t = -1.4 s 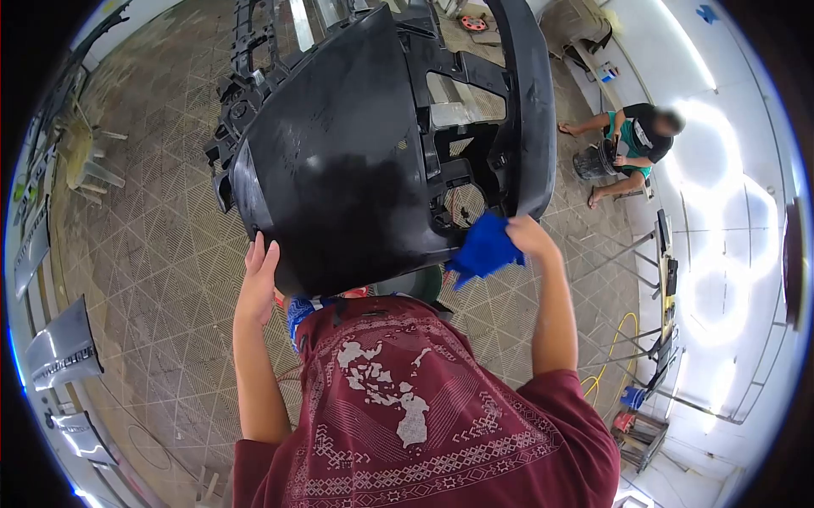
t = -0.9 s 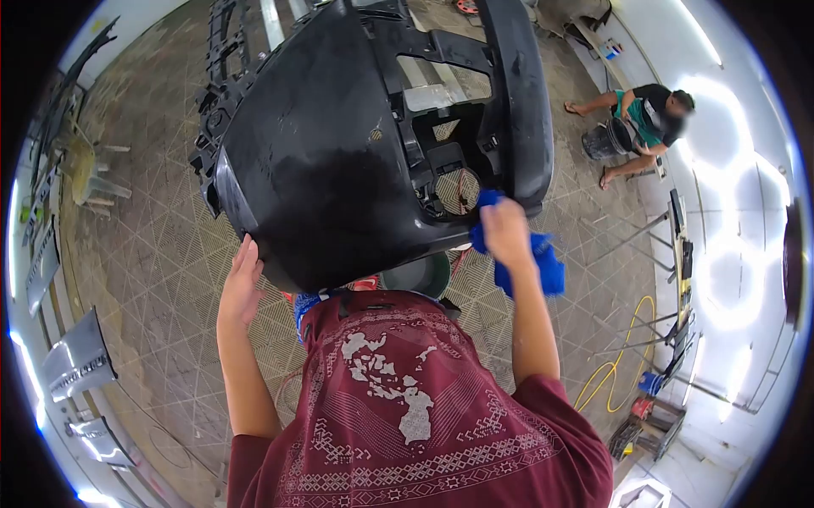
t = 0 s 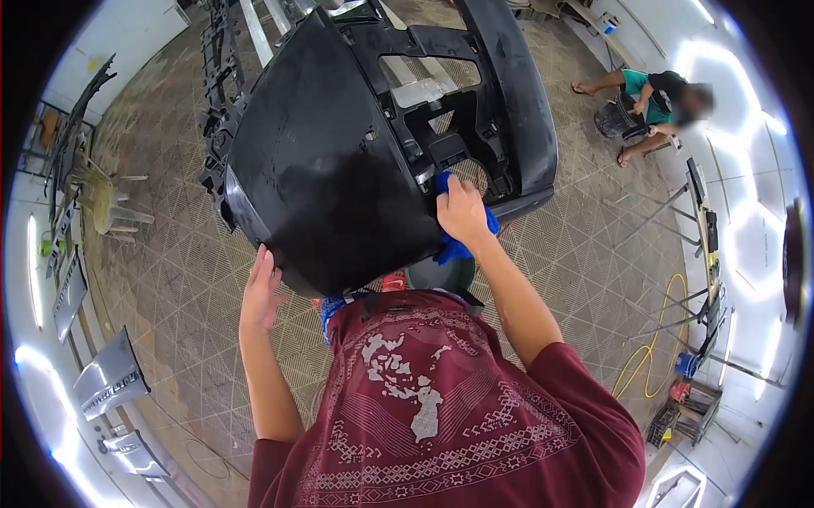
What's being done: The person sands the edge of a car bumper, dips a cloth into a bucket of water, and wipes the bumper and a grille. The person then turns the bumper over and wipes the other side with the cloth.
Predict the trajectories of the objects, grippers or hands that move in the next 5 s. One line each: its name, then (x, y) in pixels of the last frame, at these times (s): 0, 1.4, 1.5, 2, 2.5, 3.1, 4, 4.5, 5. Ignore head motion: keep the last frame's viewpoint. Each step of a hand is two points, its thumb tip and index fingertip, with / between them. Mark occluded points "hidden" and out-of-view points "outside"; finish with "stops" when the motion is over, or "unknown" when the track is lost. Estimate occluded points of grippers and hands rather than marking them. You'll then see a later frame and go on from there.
blue cloth: (460, 229) (378, 112) (377, 118) (337, 89) (232, 156) (214, 182) (271, 61) outside outside
left hand: (266, 249)/(265, 245) (264, 252)/(265, 245) (266, 255)/(265, 247) (238, 266)/(249, 255) (201, 258)/(212, 254) (195, 254)/(204, 253) (156, 138)/(162, 140) (171, 36)/(176, 37) outside
right hand: (442, 189)/(451, 181) (277, 91)/(305, 62) (277, 94)/(307, 69) (266, 46)/(291, 21) (215, 156)/(218, 132) (201, 163)/(202, 133) (278, 31)/(311, 1) outside outside

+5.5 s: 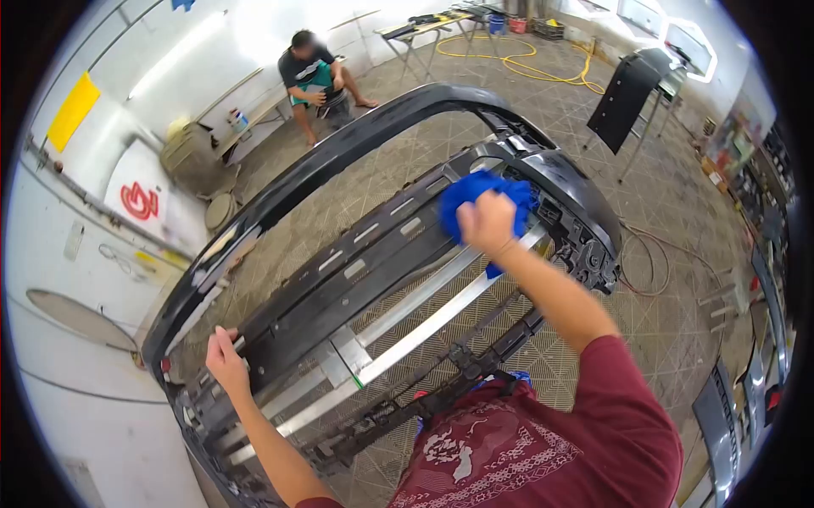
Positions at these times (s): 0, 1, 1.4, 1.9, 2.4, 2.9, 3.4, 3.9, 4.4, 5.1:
blue cloth: (486, 207) (312, 265) (442, 190) (241, 352) (306, 294) (195, 421) (210, 422) (212, 413) (208, 428) (317, 321)
left hand: (222, 327)/(233, 334) (209, 333)/(221, 325) (198, 345)/(206, 331) (186, 409)/(183, 399) outside outside/(314, 505) outside outside/(357, 504) (345, 504)/(351, 494) outside/(434, 496)
right hand: (456, 203)/(469, 198) (259, 324)/(257, 306) (414, 186)/(408, 170) (213, 395)/(199, 383) (323, 326)/(286, 291) (210, 443)/(185, 440) (225, 427)/(201, 427) (189, 426)/(177, 403) (220, 437)/(196, 435) (345, 321)/(317, 301)

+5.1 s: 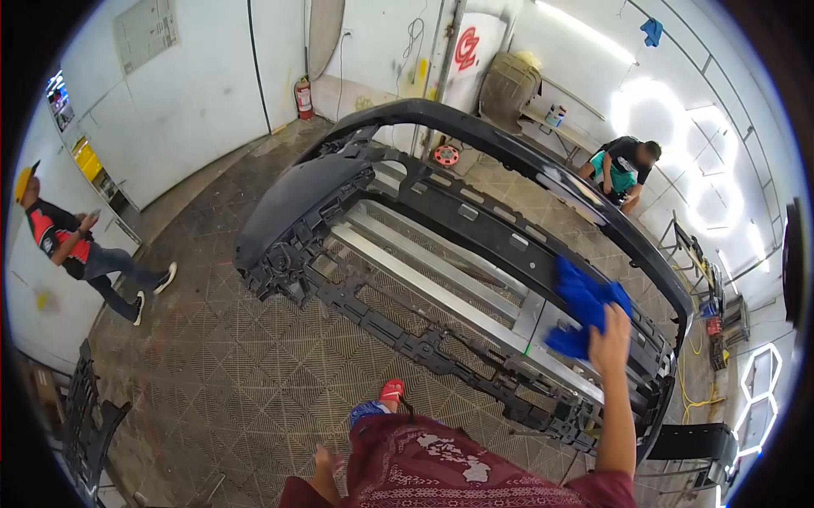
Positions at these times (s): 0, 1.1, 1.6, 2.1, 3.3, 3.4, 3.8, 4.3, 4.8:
blue cloth: (585, 305) (431, 209) (435, 200) (609, 325) (330, 168) (359, 152) (373, 162) (367, 160) (372, 168)
left hand: (316, 436)/(333, 444) (233, 346)/(247, 360) (266, 319)/(272, 337) (210, 285)/(222, 300) (233, 229)/(242, 251) (234, 231)/(244, 251) (231, 233)/(240, 252) (229, 236)/(236, 255) (226, 239)/(235, 257)
right hand: (595, 327)/(608, 303) (439, 219)/(449, 195) (405, 200)/(414, 180) (643, 342)/(645, 329) (314, 149)/(332, 161) (338, 132)/(355, 147) (362, 144)/(386, 145) (368, 149)/(381, 141) (379, 147)/(389, 138)

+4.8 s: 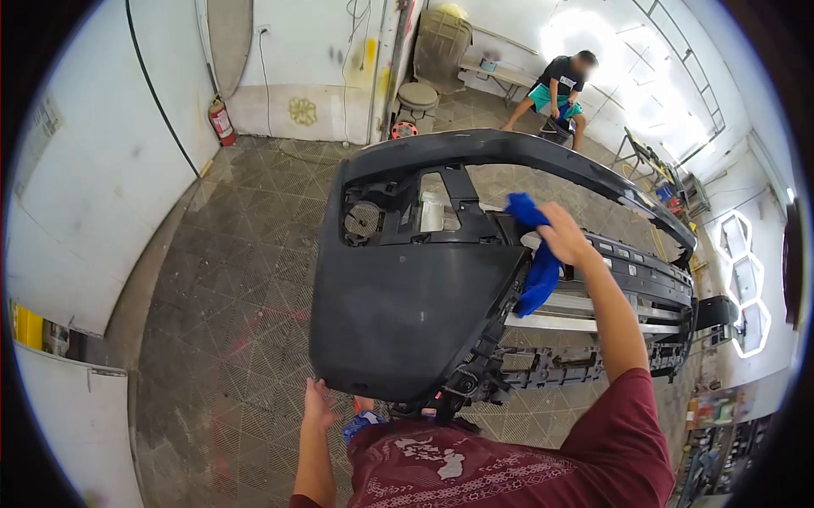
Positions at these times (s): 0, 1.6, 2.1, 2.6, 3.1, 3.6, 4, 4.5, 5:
blue cloth: (537, 251) (385, 360) (369, 315) (324, 248) (345, 244) (315, 306) (318, 294) (330, 259) (335, 328)
left hand: (309, 374)/(322, 380) (430, 371)/(426, 344) (394, 314)/(392, 290) (337, 226)/(333, 208) (347, 235)/(352, 238) (322, 295)/(326, 287) (340, 311)/(341, 284) (352, 270)/(352, 245) (339, 311)/(330, 293)
right hand: (539, 226)/(535, 207) (419, 506)/(418, 504) (413, 450)/(414, 451) (436, 294)/(470, 288) (435, 298)/(472, 294) (431, 300)/(471, 299) (438, 292)/(469, 282) (434, 295)/(467, 285) (471, 313)/(490, 300)

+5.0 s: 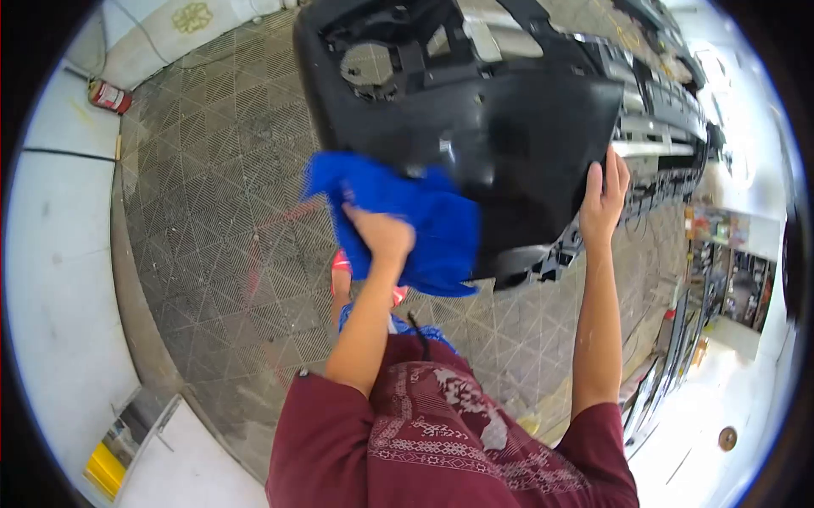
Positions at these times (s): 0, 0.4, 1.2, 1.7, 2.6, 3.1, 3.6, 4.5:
blue cloth: (401, 222) (451, 242) (425, 283) (434, 274) (374, 257) (354, 244) (353, 204) (560, 150)
left hand: (396, 197)/(369, 179) (502, 269)/(497, 246) (470, 287)/(459, 264) (483, 292)/(482, 273) (366, 243)/(360, 233) (339, 224)/(348, 211) (384, 195)/(359, 173) (604, 185)/(626, 151)
right hand: (595, 162)/(608, 143) (595, 168)/(611, 148) (594, 164)/(613, 141) (594, 162)/(612, 139) (592, 164)/(608, 143) (595, 166)/(611, 145) (599, 168)/(616, 149) (503, 309)/(503, 305)

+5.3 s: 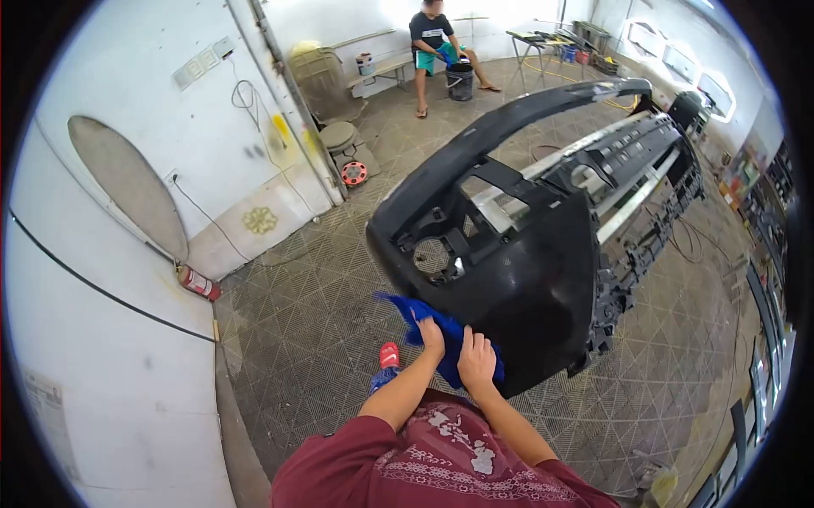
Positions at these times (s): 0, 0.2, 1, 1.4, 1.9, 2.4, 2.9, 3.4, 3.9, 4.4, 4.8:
blue cloth: (441, 339) (413, 315) (378, 236) (402, 180) (417, 203) (510, 131) (487, 140) (553, 119) (517, 107) (441, 139) (448, 124)
left hand: (423, 309)/(421, 303) (402, 290)/(407, 286) (391, 230)/(394, 224) (440, 177)/(449, 166) (427, 215)/(431, 205) (535, 118)/(545, 118) (491, 145)/(505, 144) (574, 102)/(576, 98) (537, 97)/(541, 87) (442, 145)/(457, 130) (459, 124)/(471, 108)
right hand: (460, 344)/(471, 325) (400, 304)/(399, 297) (415, 261)/(430, 246) (421, 259)/(431, 252) (434, 266)/(443, 263) (437, 269)/(445, 268) (439, 271)/(447, 270) (435, 269)/(445, 267) (427, 263)/(443, 260) (431, 261)/(443, 265) (426, 265)/(438, 275)

